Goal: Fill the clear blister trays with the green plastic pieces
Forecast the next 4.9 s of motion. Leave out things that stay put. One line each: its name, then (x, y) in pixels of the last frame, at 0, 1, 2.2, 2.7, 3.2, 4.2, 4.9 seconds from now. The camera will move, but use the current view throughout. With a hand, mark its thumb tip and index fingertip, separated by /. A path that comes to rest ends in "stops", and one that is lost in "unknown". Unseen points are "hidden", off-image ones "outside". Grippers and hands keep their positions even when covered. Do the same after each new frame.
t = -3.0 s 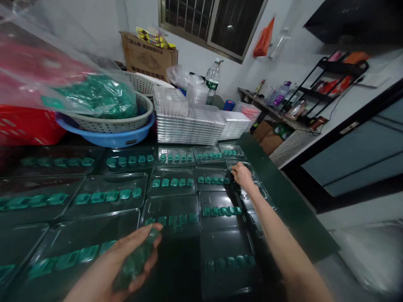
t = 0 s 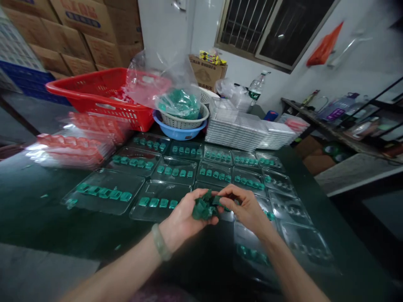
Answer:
handful of green plastic pieces: hidden (214, 225) (225, 227) (210, 202) (213, 208) (221, 220) (218, 222)
green plastic piece: (216, 200) (227, 207) (236, 211) (286, 158) (272, 161) stops
right hand: (222, 200)/(218, 199) (232, 207)/(228, 209) (237, 219)/(237, 208) (285, 158)/(284, 158) (276, 161)/(275, 161) (237, 207)/(234, 209) (236, 205)/(231, 203)

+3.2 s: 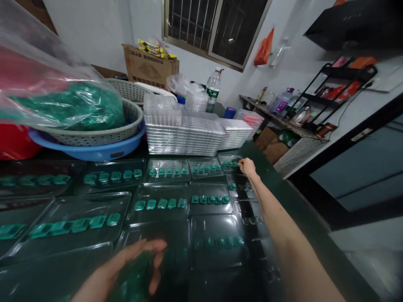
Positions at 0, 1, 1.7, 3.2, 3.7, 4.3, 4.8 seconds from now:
handful of green plastic pieces: outside outside outside outside outside (131, 293) (123, 277)
green plastic piece: hidden (166, 290) (160, 293) outside (238, 197) (244, 163) (245, 166)
right hand: (240, 164)/(239, 164) (175, 289)/(171, 293) (167, 293)/(163, 283) outside (238, 204)/(236, 196) (244, 162)/(244, 161) (247, 166)/(250, 158)

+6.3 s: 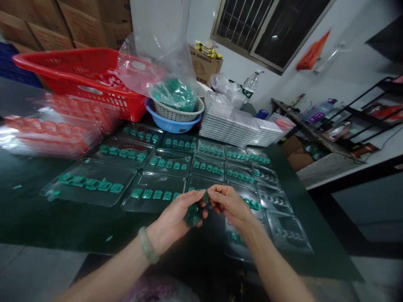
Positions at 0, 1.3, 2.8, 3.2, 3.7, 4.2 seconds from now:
handful of green plastic pieces: (193, 213) (208, 203) (209, 217) (210, 214) stops
green plastic piece: (207, 196) (262, 172) stops
green plastic piece: hidden hidden (220, 202) (223, 199) (222, 206) (225, 210)
left hand: (203, 191)/(206, 200) (218, 187)/(220, 192) (216, 198)/(220, 201) (223, 201)/(222, 197) (224, 200)/(221, 205) (227, 214)/(225, 210)
right hand: (209, 192)/(209, 199) (265, 172)/(262, 170) (223, 203)/(220, 197) (226, 202)/(225, 192) (225, 209)/(223, 209) (229, 210)/(228, 216)

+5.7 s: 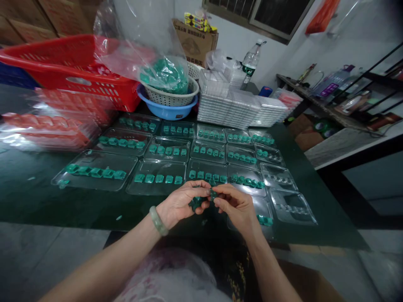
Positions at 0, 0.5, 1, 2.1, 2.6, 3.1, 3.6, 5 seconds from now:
handful of green plastic pieces: (196, 203) (201, 193) (205, 205) (215, 184) (210, 181) (211, 188) (211, 197) (218, 183)
green plastic piece: (213, 194) (217, 192) (219, 190) (267, 152) stops
green plastic piece: hidden hidden hidden hidden hidden (227, 184) (227, 191) (277, 152)
left hand: (211, 192)/(211, 188) (218, 195)/(214, 193) (218, 188)/(216, 192) (221, 174)/(225, 172) (211, 170)/(218, 169) (217, 175)/(220, 176) (228, 188)/(224, 189) (227, 172)/(228, 175)
right hand: (216, 200)/(213, 191) (221, 196)/(219, 189) (221, 197)/(218, 187) (269, 153)/(267, 153) (234, 186)/(230, 173) (230, 192)/(228, 184) (229, 197)/(233, 192) (277, 152)/(277, 152)

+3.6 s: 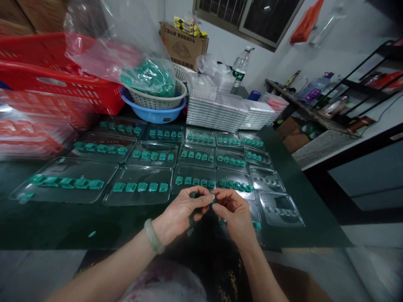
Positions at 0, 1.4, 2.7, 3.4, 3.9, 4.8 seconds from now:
handful of green plastic pieces: (196, 207) (205, 190) (196, 205) (202, 196) (201, 198) (205, 212)
green plastic piece: (213, 200) (266, 156) stops
green plastic piece: hidden hidden (207, 199) (216, 194) (220, 198) (220, 201)
left hand: (214, 196)/(210, 197) (214, 178)/(216, 181) (202, 179)/(212, 188) (217, 191)/(217, 191) (219, 198)/(219, 199) (218, 194)/(217, 201)
right hand: (215, 206)/(219, 200) (266, 156)/(266, 155) (215, 200)/(212, 199) (219, 199)/(212, 198) (223, 198)/(222, 202) (225, 207)/(222, 202)

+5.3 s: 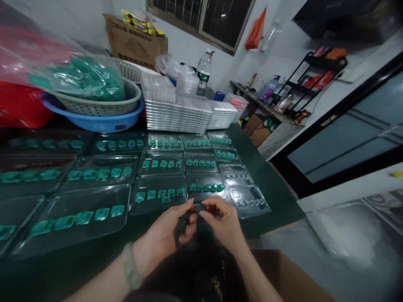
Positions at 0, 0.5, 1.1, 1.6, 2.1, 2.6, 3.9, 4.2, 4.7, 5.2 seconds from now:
handful of green plastic pieces: (184, 221) (172, 213) (172, 209) (157, 202) (141, 212) (139, 221) (163, 232) (160, 232) (169, 242) (172, 224)
green plastic piece: (198, 207) (241, 153) (237, 156) stops
green plastic piece: hidden hidden hidden hidden hidden (155, 210) (184, 231) (184, 230) (187, 226) (228, 176)
left hand: (194, 200)/(196, 212) (184, 192)/(189, 198) (184, 191)/(190, 197) (163, 185)/(167, 186) (140, 192)/(146, 191) (146, 201)/(153, 197) (184, 231)/(179, 234) (182, 228)/(177, 233) (185, 220)/(185, 229) (182, 213)/(190, 206)
right hand: (203, 214)/(200, 208) (241, 152)/(243, 152) (238, 157)/(236, 155) (233, 156)/(236, 147) (149, 225)/(151, 209) (161, 213)/(162, 208) (187, 229)/(189, 230) (186, 225)/(187, 228) (188, 237)/(185, 229) (231, 174)/(229, 173)

